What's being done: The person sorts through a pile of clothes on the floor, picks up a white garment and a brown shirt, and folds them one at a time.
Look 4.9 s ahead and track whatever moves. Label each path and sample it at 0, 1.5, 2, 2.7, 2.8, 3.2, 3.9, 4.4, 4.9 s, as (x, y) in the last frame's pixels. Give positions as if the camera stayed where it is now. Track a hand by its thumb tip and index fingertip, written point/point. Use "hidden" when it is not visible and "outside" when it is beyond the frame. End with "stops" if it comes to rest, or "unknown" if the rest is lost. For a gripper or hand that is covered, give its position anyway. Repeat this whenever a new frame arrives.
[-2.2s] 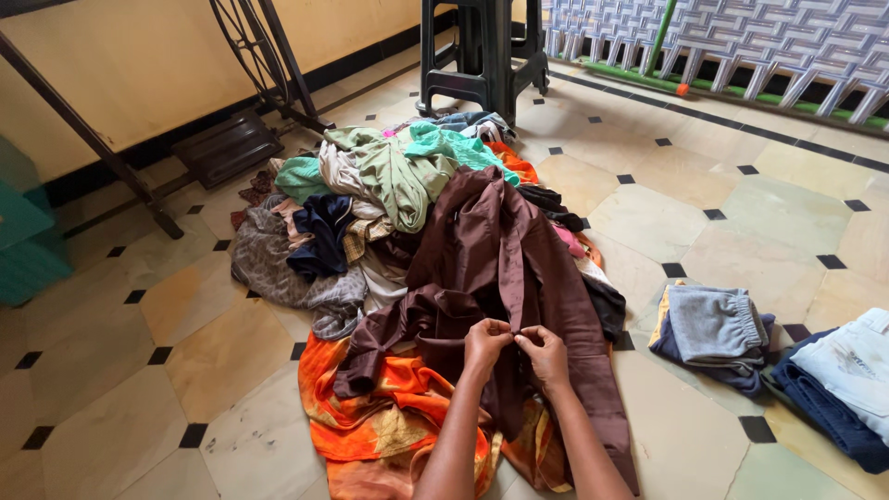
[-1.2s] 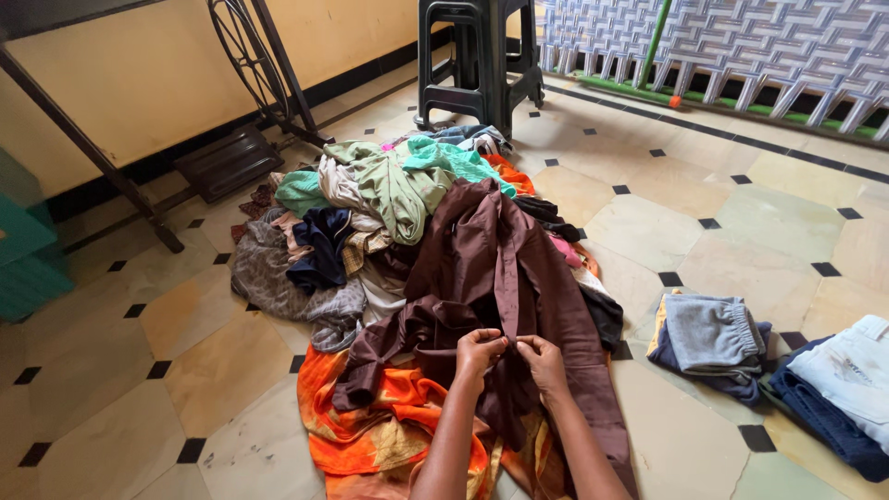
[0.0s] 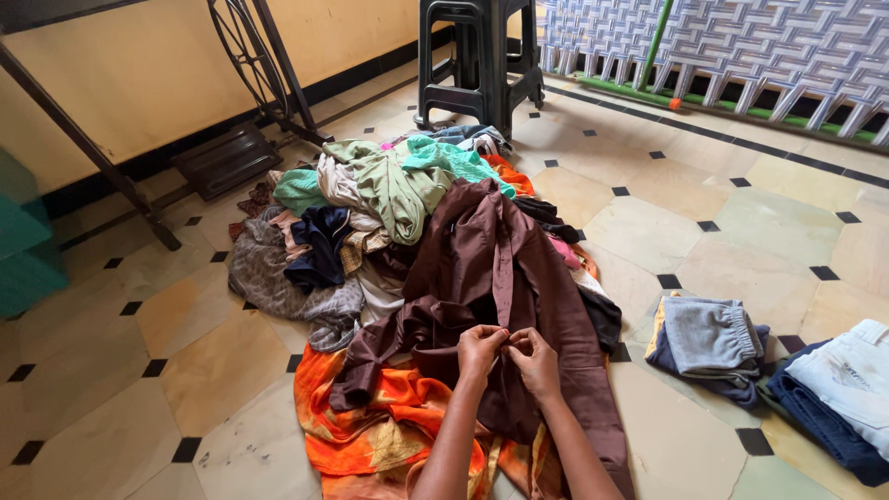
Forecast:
right hand: (509, 345)/(513, 340) (514, 344)/(512, 339) (514, 345)/(511, 340) (518, 341)/(516, 335) (518, 340)/(517, 336) (526, 337)/(525, 334) stops

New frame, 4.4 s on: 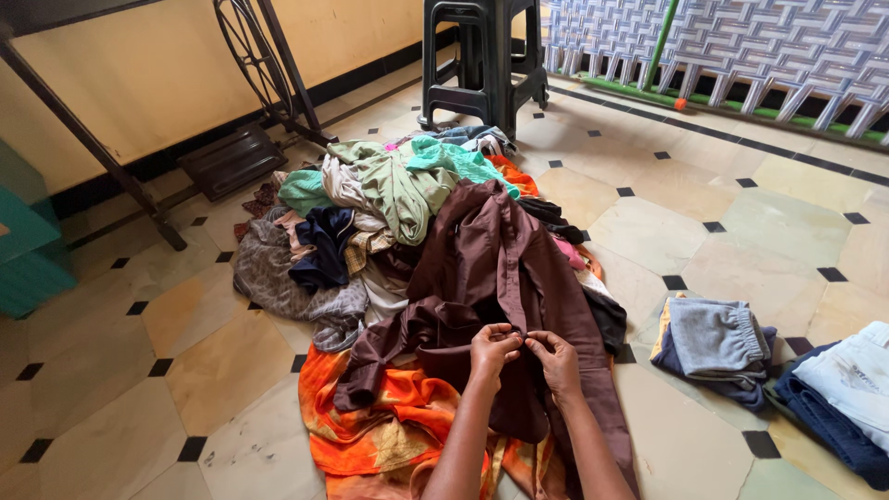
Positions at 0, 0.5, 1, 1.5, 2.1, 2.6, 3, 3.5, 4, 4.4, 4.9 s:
left hand: (518, 337)/(509, 326) (519, 345)/(510, 334) (523, 335)/(514, 328) (515, 331)/(508, 324) (515, 329)/(512, 321) (515, 336)/(510, 326) (547, 416)/(548, 410) (515, 368)/(515, 365) (516, 382)/(513, 381) (523, 363)/(520, 361) (524, 353)/(521, 352)
right hand: (528, 340)/(526, 337) (530, 344)/(527, 343) (525, 343)/(529, 341) (520, 342)/(525, 339) (523, 341)/(528, 335) (534, 339)/(531, 337) (536, 357)/(546, 350) (538, 373)/(545, 366) (533, 374)/(535, 369) (532, 358)/(535, 355) (532, 350)/(533, 347)

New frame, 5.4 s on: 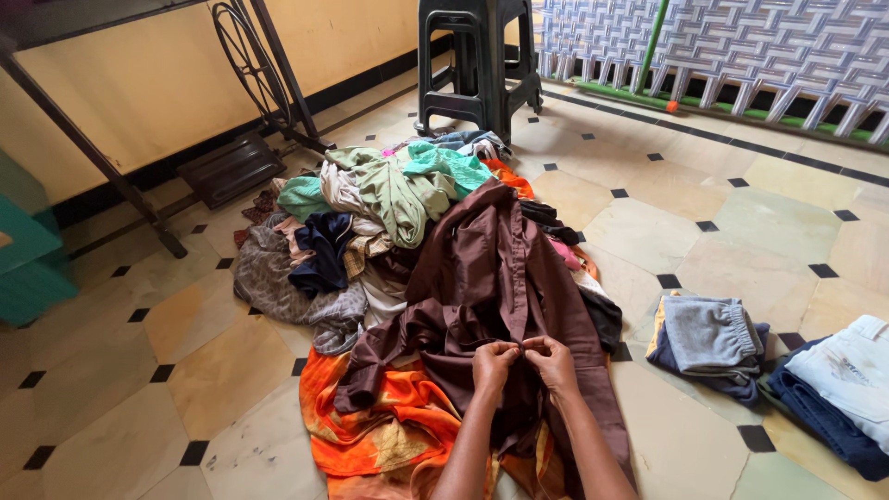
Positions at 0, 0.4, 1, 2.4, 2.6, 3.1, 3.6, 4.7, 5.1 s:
left hand: (516, 350)/(515, 348) (516, 347)/(518, 343) (517, 345)/(513, 346) (503, 368)/(505, 367) (511, 381)/(513, 376) (509, 375)/(507, 375) (513, 358)/(508, 356) (512, 350)/(514, 348) (513, 346)/(508, 349)
right hand: (527, 351)/(524, 345) (522, 350)/(524, 342) (520, 350)/(524, 341) (532, 370)/(535, 368) (529, 374)/(532, 370) (524, 370)/(525, 364) (524, 355)/(525, 351) (516, 360)/(517, 346) (516, 353)/(518, 347)

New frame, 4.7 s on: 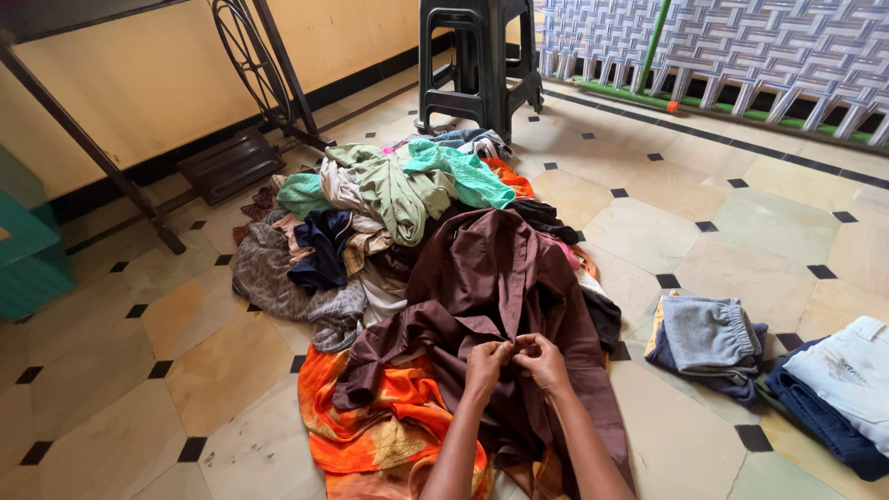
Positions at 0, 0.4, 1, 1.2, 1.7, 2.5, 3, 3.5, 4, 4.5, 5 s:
left hand: (511, 346)/(513, 345) (513, 342)/(507, 346) (514, 342)/(511, 342) (534, 384)/(532, 384) (487, 367)/(487, 389) (514, 378)/(506, 377) (509, 355)/(507, 355) stops
right hand: (515, 356)/(517, 343) (516, 350)/(518, 343) (524, 345)/(520, 346) (539, 348)/(535, 351) (527, 372)/(529, 374) (523, 367)/(524, 364) (515, 357)/(519, 348) (520, 352)/(523, 345) (527, 351)/(523, 344) (518, 354)/(518, 348) (513, 355)/(515, 350)

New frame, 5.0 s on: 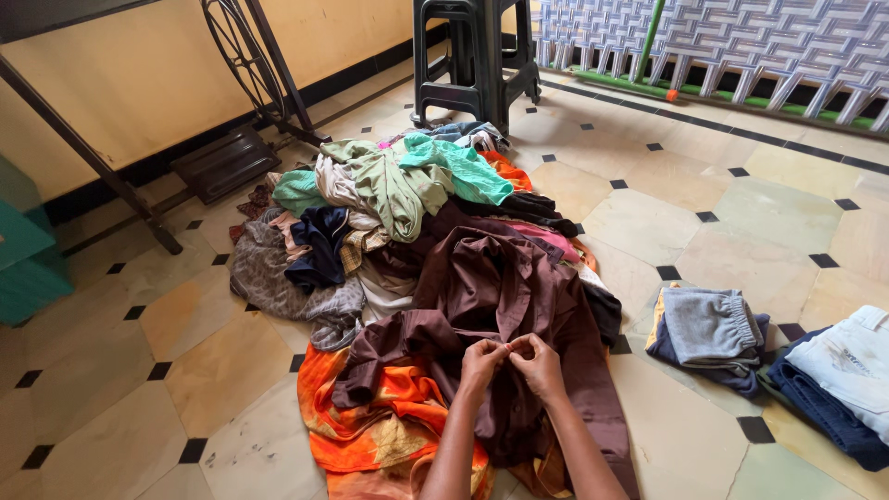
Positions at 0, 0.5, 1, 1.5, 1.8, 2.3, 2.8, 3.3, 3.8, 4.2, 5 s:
brown button-up shirt: (504, 332) (503, 333) (504, 334) (506, 335) (509, 350) (508, 352) (508, 345) (510, 350) (510, 349) (511, 346) (513, 340)
left hand: (509, 346)/(507, 351) (506, 341)/(503, 347) (510, 344)/(505, 348) (515, 352)/(513, 351) (549, 425)/(547, 419) (489, 351)/(480, 340) (447, 325)/(438, 312) (505, 358)/(509, 352) (521, 352)/(503, 323) (499, 325)/(495, 319) (457, 358)/(455, 348)
right hand: (511, 353)/(513, 347) (513, 352)/(516, 347) (519, 351)/(516, 351) (525, 349)/(524, 349) (546, 349)/(543, 359) (520, 365)/(533, 343) (572, 328)/(568, 315) (543, 392)/(539, 383) (526, 363)/(521, 340) (536, 337)/(531, 316) (574, 361)/(595, 348)

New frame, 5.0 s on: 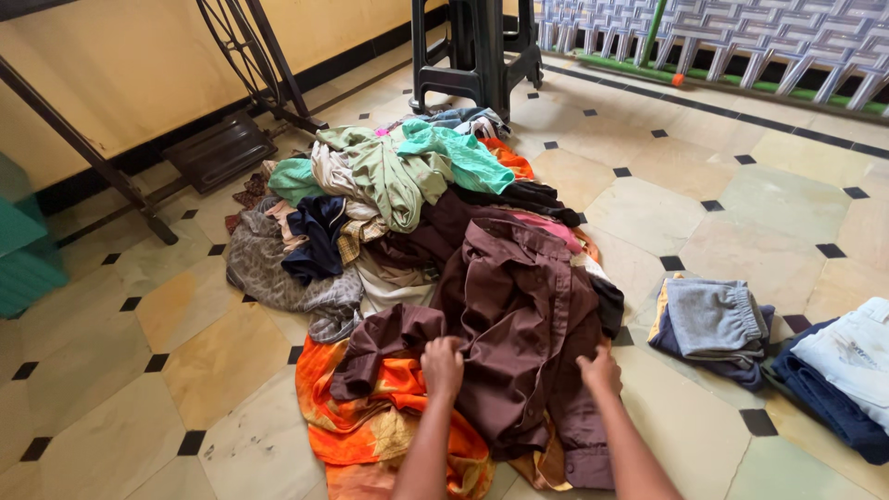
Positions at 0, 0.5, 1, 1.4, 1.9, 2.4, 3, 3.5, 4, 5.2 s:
brown button-up shirt: (515, 333) (513, 331) (532, 336) (531, 320) (524, 335) (531, 334) (537, 322) (556, 307) (528, 287) (505, 321)
left hand: (458, 351)/(456, 341) (447, 343)/(402, 341) (484, 304)/(481, 296) (580, 367)/(531, 332) (419, 308)/(416, 305) (462, 362)/(429, 344) (481, 293)/(478, 272) (474, 194)/(487, 179) (401, 293)/(413, 288) (458, 394)/(464, 383)
right hand: (577, 354)/(599, 342) (550, 343)/(557, 340) (612, 249)/(615, 237) (540, 249)/(574, 190) (601, 276)/(616, 254) (580, 357)/(599, 348) (628, 266)/(633, 261) (648, 136)/(641, 117) (693, 295)/(674, 300) (535, 407)/(520, 372)

